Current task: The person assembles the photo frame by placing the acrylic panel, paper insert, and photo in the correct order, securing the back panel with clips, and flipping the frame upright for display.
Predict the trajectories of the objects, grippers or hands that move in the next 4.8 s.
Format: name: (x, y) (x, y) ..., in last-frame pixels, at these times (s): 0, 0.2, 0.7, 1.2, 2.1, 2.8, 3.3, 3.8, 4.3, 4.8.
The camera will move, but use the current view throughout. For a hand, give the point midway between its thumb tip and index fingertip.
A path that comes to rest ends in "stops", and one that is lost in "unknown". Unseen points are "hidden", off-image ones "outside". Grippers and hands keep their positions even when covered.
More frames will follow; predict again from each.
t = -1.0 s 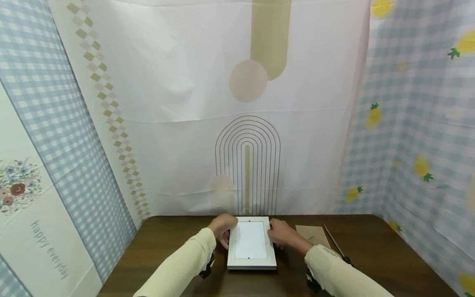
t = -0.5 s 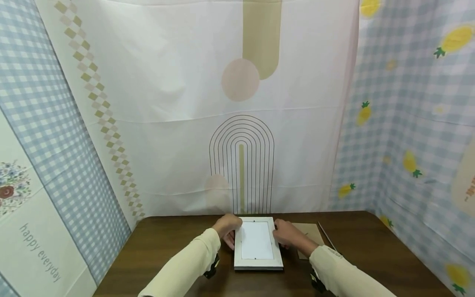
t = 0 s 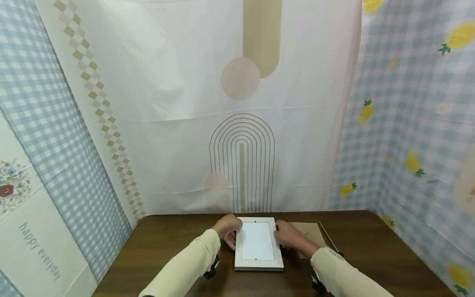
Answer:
right hand: (276, 229) (276, 227) (276, 228) (277, 229) (299, 230) (305, 232) (306, 232) (302, 235) (301, 235) (300, 231)

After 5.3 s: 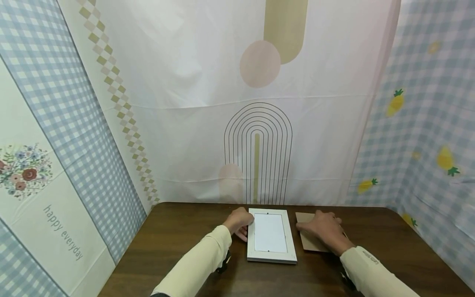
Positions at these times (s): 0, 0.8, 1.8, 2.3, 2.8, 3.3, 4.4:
brown frame back panel with stand: (313, 233) (306, 230) (293, 232) (287, 233) (280, 233) (275, 233) (269, 233)
right hand: (309, 223) (302, 220) (291, 222) (284, 222) (278, 222) (272, 223) (267, 223)

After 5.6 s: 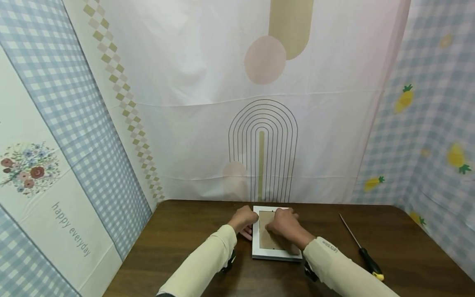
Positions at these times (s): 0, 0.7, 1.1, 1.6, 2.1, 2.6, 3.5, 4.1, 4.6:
right hand: (274, 225) (275, 224) (279, 224) (301, 215) (317, 215) (331, 218) (337, 220) stops

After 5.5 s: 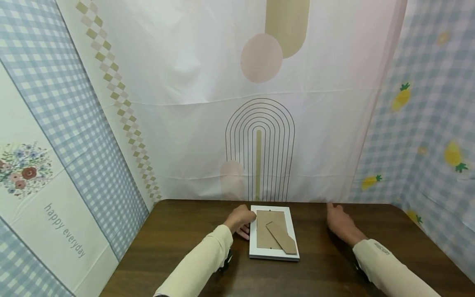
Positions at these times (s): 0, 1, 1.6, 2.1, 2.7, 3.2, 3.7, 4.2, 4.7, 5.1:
black and yellow screwdriver: hidden (356, 236) (346, 235) (342, 235) stops
right hand: (331, 212) (302, 223) (293, 230) (293, 233) stops

